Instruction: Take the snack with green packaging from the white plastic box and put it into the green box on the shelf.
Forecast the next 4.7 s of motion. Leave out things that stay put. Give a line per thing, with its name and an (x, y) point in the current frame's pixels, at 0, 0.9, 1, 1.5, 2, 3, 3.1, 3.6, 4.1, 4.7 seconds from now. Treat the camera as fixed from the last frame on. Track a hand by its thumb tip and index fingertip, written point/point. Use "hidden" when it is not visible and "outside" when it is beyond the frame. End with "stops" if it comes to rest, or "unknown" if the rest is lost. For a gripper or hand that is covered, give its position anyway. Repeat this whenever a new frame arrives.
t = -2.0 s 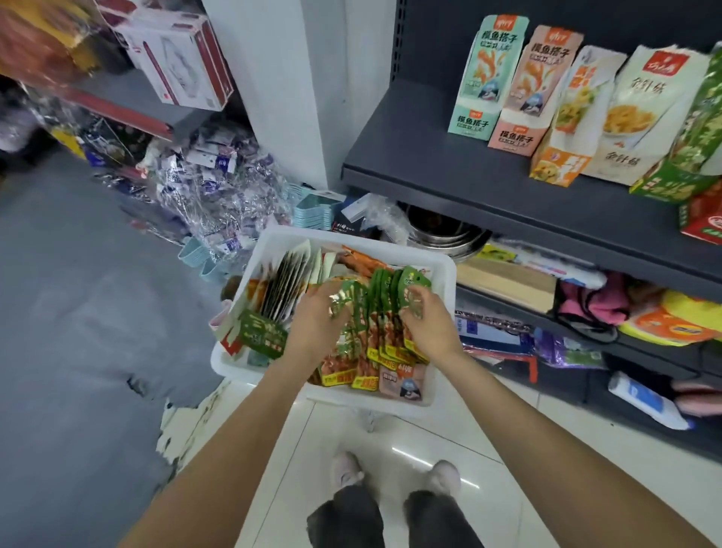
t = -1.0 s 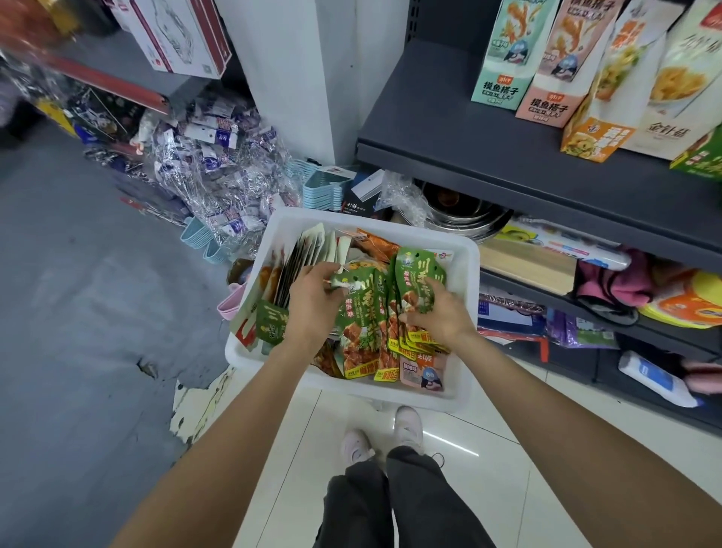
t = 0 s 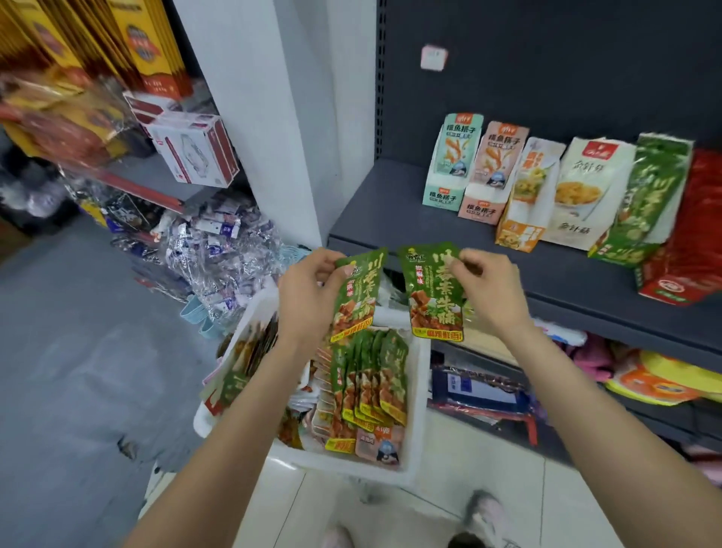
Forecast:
green snack packet: (357, 296) (621, 166) (628, 157) (632, 142) (646, 157) (638, 215) stops
green snack packet: (433, 292) (696, 162) (703, 154) (666, 181) (655, 203) hidden hidden hidden hidden hidden
left hand: (349, 266)/(348, 263) (642, 114)/(658, 109) (652, 106)/(661, 103) (653, 91)/(662, 88) (656, 109)/(674, 102) (650, 167)/(655, 164) (644, 171)/(647, 169) (637, 150)/(635, 144) (482, 256)/(484, 259) (308, 353)/(307, 338)
right hand: (446, 257)/(463, 282) outside/(721, 127) outside (701, 154)/(694, 146) (684, 177)/(677, 167) (699, 168)/(694, 165) (693, 173)/(687, 170) (676, 163)/(666, 155) (544, 251)/(529, 247) (367, 353)/(364, 338)

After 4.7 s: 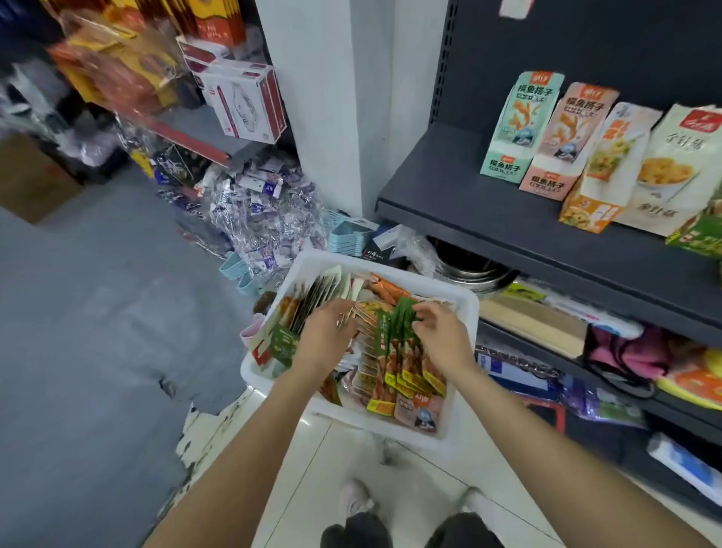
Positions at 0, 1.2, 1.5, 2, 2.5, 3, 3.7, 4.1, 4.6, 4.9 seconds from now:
green snack packet: (384, 362) (359, 343) (358, 348) (346, 343) (350, 323) (532, 256) outside outside outside outside
green snack packet: (431, 359) (424, 341) (415, 340) (403, 349) (403, 345) (587, 278) outside outside outside hidden
left hand: (355, 316)/(354, 301) (348, 317)/(349, 307) (348, 321)/(349, 313) (338, 317)/(338, 311) (333, 303)/(334, 297) (520, 226)/(531, 219) outside outside outside outside
right hand: (414, 323)/(410, 308) (399, 342)/(415, 327) (396, 348)/(404, 324) (382, 339)/(418, 316) (403, 321)/(414, 328) (633, 243)/(626, 252) outside outside outside outside

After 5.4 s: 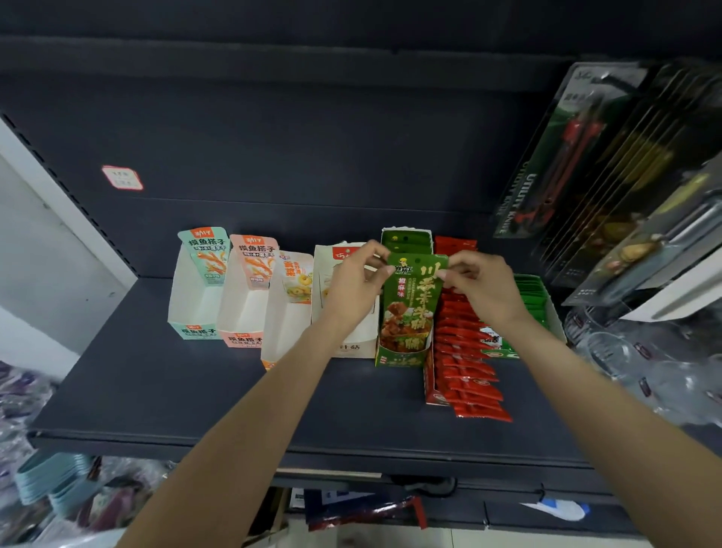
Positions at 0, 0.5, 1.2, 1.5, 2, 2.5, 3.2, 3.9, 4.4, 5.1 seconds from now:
green snack packet: (411, 302) (406, 314) stops
left hand: (391, 264)/(391, 261) (383, 283)/(390, 270) (367, 302)/(367, 290) (262, 442)/(266, 433) outside outside outside outside outside outside
right hand: (436, 272)/(438, 277) (428, 287)/(427, 276) (405, 323)/(401, 300) (327, 436)/(313, 414) outside outside outside outside outside outside

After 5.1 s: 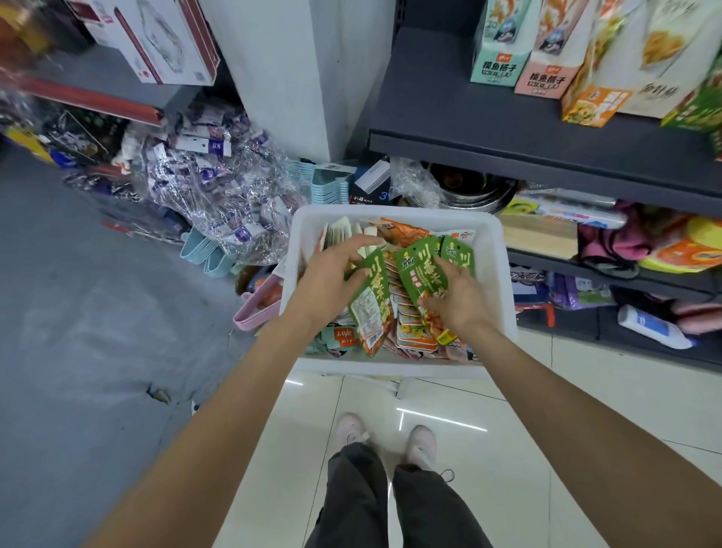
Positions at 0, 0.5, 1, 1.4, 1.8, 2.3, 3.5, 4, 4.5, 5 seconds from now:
green snack packet: (371, 301) (368, 307) (358, 337) (343, 344) (383, 329) (630, 219) outside outside outside outside
green snack packet: (425, 285) (422, 292) (413, 305) (399, 318) (434, 290) (627, 234) outside outside outside outside
left hand: (367, 267)/(381, 239) (347, 274)/(373, 261) (358, 306)/(359, 278) (310, 327)/(322, 311) (376, 292)/(391, 292) (579, 197)/(581, 197) outside outside outside outside
right hand: (419, 301)/(436, 256) (422, 270)/(431, 281) (420, 283)/(429, 295) (403, 285)/(429, 310) (452, 255)/(470, 281) (683, 188)/(680, 182) outside outside outside outside

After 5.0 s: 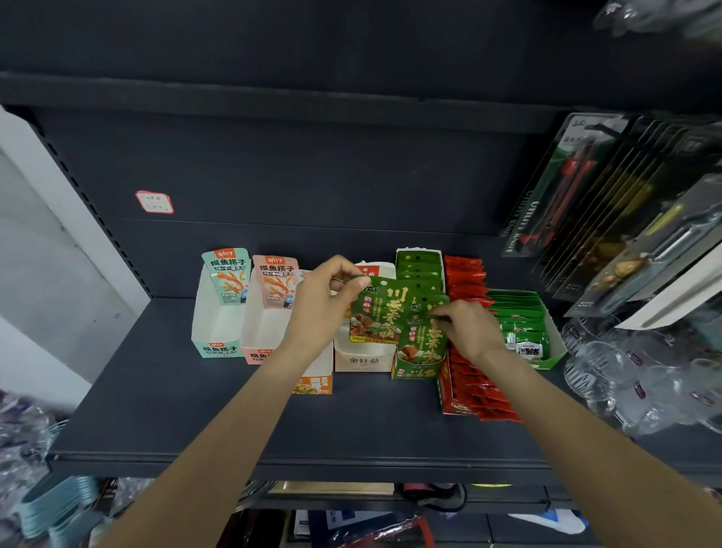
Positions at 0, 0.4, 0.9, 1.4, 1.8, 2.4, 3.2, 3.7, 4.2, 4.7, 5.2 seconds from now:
green snack packet: (381, 311) (419, 314) (468, 276) (465, 256) (430, 303) (425, 304) (422, 310) (422, 310) hidden hidden hidden
green snack packet: (423, 336) (433, 346) (433, 346) (433, 343) (430, 341) stops
left hand: (366, 276)/(363, 278) (409, 275)/(406, 279) (409, 333)/(401, 285) (409, 329)/(415, 320) (406, 323)/(412, 315) (411, 323)/(405, 279) (369, 310)/(376, 298) outside outside outside outside
right hand: (435, 320)/(425, 309) (442, 298)/(432, 271) (500, 254)/(497, 249) (495, 243)/(490, 238) (441, 293)/(436, 282) (444, 292)/(429, 289) (420, 318)/(404, 308) (288, 547)/(264, 536) outside outside outside

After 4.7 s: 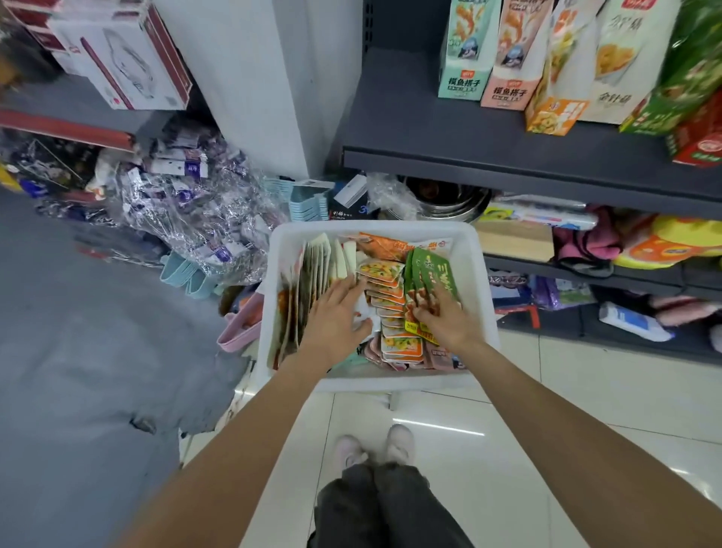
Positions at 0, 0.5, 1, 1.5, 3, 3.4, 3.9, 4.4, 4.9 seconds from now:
green snack packet: (432, 286) (421, 287) (415, 278) (366, 295) (414, 246) (638, 147) outside outside outside
green snack packet: hidden hidden hidden (432, 291) (489, 260) (702, 144) outside outside outside
left hand: (370, 316)/(362, 274) (366, 313)/(363, 273) (376, 284)/(376, 272) (351, 263)/(349, 266) (401, 201)/(402, 202) (614, 93)/(617, 86) outside outside outside
right hand: (412, 307)/(431, 276) (420, 310)/(426, 291) (402, 301)/(428, 274) (404, 274)/(422, 251) (516, 219)/(528, 252) outside outside outside outside

